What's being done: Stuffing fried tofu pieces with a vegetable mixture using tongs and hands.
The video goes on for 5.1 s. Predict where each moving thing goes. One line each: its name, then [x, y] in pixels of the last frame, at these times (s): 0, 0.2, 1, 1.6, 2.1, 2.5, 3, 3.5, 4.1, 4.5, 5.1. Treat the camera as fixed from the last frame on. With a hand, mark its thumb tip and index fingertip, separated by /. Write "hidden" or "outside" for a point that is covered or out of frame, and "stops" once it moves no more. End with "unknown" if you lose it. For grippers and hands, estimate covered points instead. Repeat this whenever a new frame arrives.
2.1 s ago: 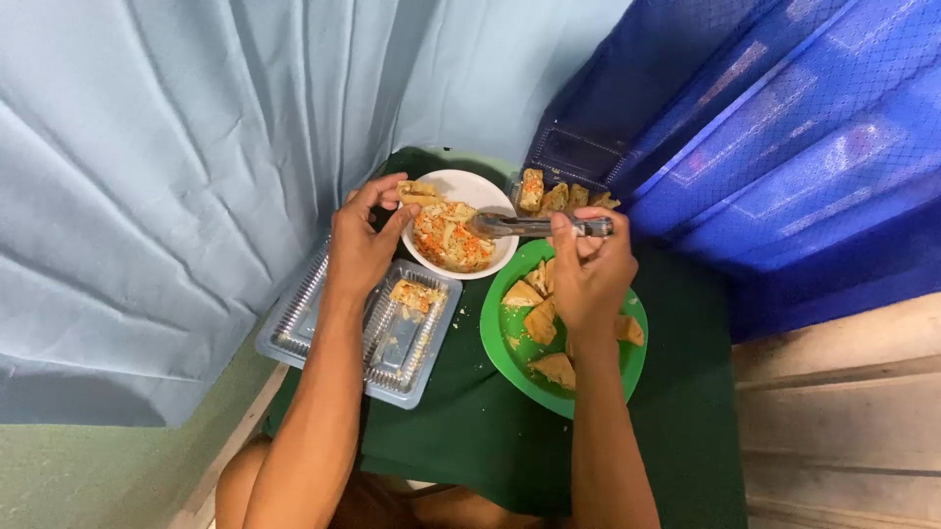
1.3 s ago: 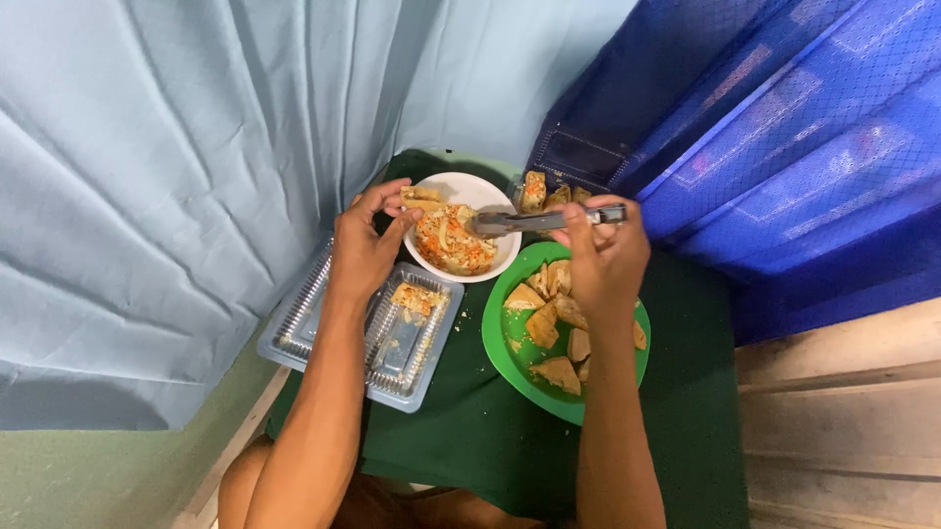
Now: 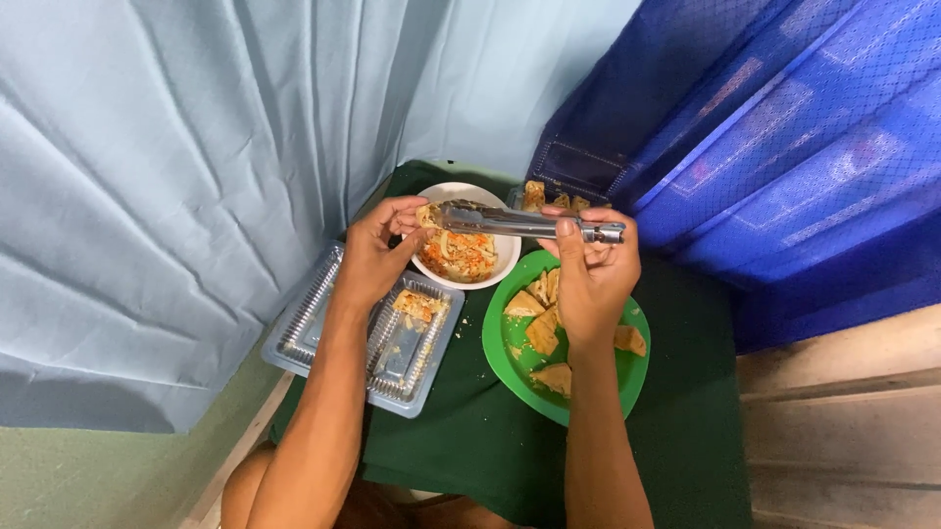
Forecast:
metal tongs: [529, 225] [535, 221] [515, 250] [548, 242] [549, 237] [511, 250] [511, 250] [542, 241] [546, 240] [496, 243] [536, 239]
left hand: [436, 236]/[426, 202] [436, 235]/[427, 202] [424, 225]/[412, 197] [430, 230]/[417, 201] [434, 230]/[421, 202] [423, 223]/[409, 198] [423, 225]/[408, 197] [433, 233]/[424, 201] [419, 220]/[408, 194] [419, 222]/[407, 194] [432, 235]/[424, 205]
right hand: [568, 220]/[587, 215] [580, 217]/[595, 214] [533, 246]/[555, 243] [595, 241]/[609, 241] [597, 246]/[612, 246] [530, 252]/[550, 248] [534, 246]/[554, 244] [595, 248]/[610, 245] [588, 242]/[607, 246] [510, 248]/[533, 244] [595, 247]/[606, 245]

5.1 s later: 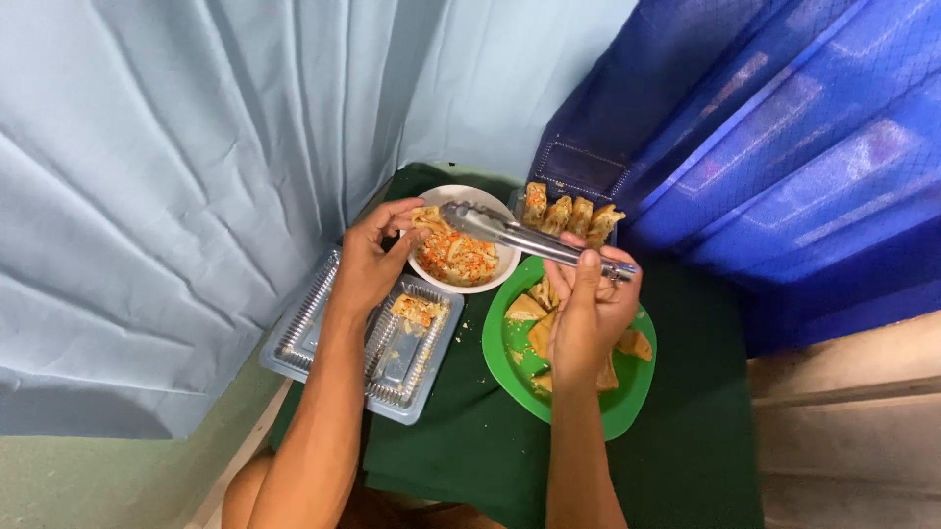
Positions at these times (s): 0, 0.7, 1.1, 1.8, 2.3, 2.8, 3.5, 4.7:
metal tongs: [535, 242] [541, 248] [545, 246] [535, 253] [552, 244] [502, 247] [539, 243] [502, 251]
slit fried tofu piece: [428, 219] [430, 221] [436, 222] [434, 230] [431, 220] [413, 206] [424, 218] [413, 207]
left hand: [430, 237]/[422, 207] [426, 234]/[424, 199] [424, 234]/[423, 198] [434, 241]/[431, 205] [420, 234]/[416, 203] [407, 219]/[398, 191] [416, 229]/[413, 198] [406, 219]/[399, 191]
right hand: [596, 250]/[608, 248] [588, 261]/[610, 257] [596, 264]/[617, 260] [581, 264]/[602, 258] [603, 261]/[627, 255] [521, 249]/[545, 242] [594, 258]/[610, 252] [522, 250]/[546, 243]

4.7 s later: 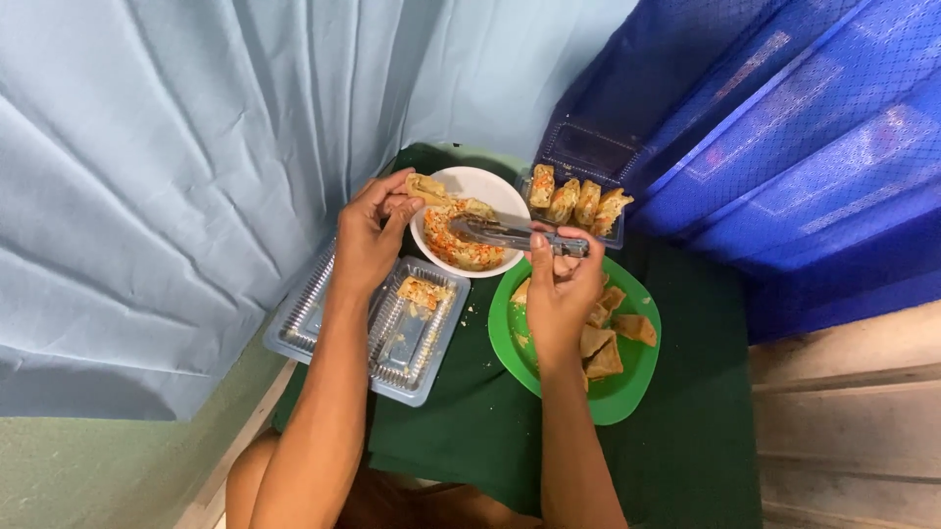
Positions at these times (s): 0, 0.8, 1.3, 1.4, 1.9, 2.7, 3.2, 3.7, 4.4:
metal tongs: [518, 237] [527, 241] [536, 226] [541, 225] [507, 242] [541, 229] [509, 235] [514, 232] [567, 225]
left hand: [420, 202]/[413, 173] [421, 206]/[414, 176] [434, 216]/[429, 184] [434, 216]/[429, 183] [427, 211]/[422, 178] [423, 205]/[418, 175] [425, 205]/[420, 174] [427, 200]/[420, 170] [430, 210]/[427, 178]
right hand: [539, 236]/[563, 229] [551, 240]/[572, 233] [594, 238]/[605, 235] [601, 236]/[615, 234] [529, 238]/[553, 231] [562, 237]/[588, 229] [529, 236]/[554, 226] [528, 230]/[554, 224] [631, 230]/[636, 235]

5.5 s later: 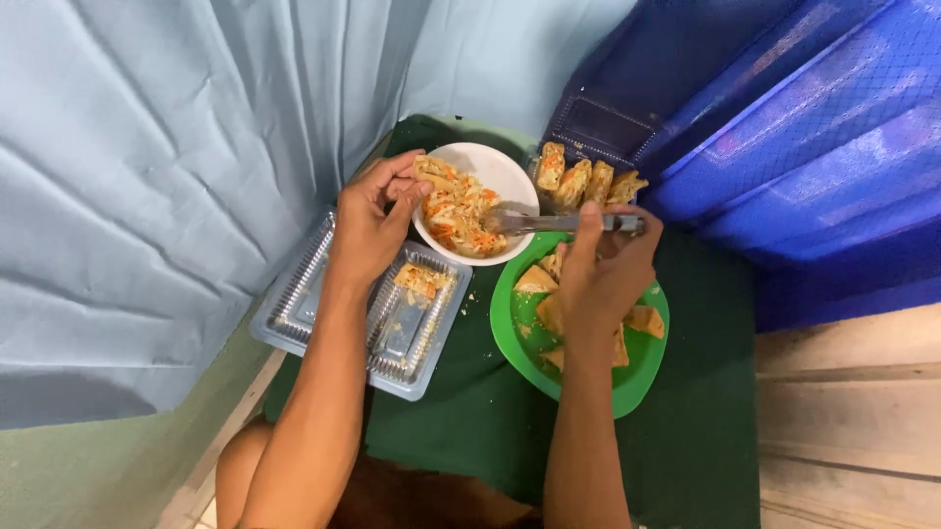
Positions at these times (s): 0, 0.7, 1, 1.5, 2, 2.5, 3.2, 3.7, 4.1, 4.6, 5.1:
metal tongs: [560, 222] [548, 209] [565, 218] [545, 216] [555, 209] [572, 208] [543, 208] [539, 207] [554, 210] [553, 226] [561, 213]
right hand: [594, 200]/[616, 208] [564, 210]/[599, 209] [585, 221]/[613, 225] [554, 214]/[583, 215] [617, 225]/[638, 224] [626, 224]/[649, 227] [565, 211]/[596, 209] [597, 218]/[622, 218] [606, 229]/[633, 227] [583, 250]/[626, 245] [588, 218]/[621, 222]

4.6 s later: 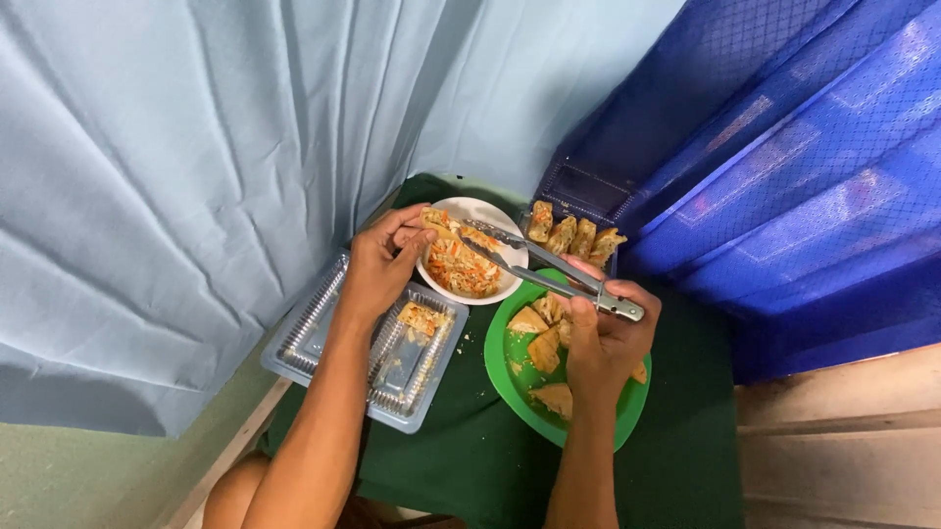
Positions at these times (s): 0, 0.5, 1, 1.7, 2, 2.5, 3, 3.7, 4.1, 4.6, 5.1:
metal tongs: [548, 270] [555, 260] [543, 261] [555, 252] [545, 256] [547, 254] [545, 259] [557, 265] [541, 267] [568, 267] [541, 255]
right hand: [575, 291]/[611, 289] [579, 265]/[607, 268] [561, 261]/[587, 264] [618, 275]/[632, 276] [601, 273]/[620, 274] [597, 271]/[617, 272] [590, 276]/[613, 277] [588, 261]/[616, 270] [553, 266]/[583, 268] [612, 270]/[630, 275] [603, 271]/[612, 273]

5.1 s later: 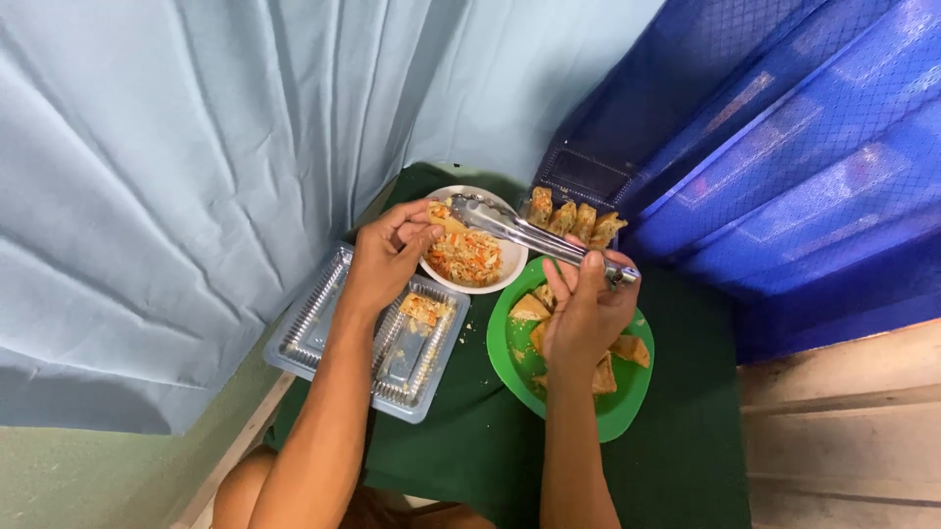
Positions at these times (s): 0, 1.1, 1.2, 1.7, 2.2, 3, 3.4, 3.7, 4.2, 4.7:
metal tongs: [541, 240] [540, 266] [548, 267] [536, 244] [541, 249] [554, 247] [542, 243] [502, 252] [522, 234] [552, 241]
right hand: [604, 254]/[613, 256] [559, 288]/[589, 286] [574, 289]/[606, 285] [600, 252]/[604, 261] [593, 246]/[611, 250] [582, 244]/[611, 249] [563, 230]/[588, 233] [535, 237]/[557, 240] [543, 226]/[564, 225] [577, 238]/[603, 241]

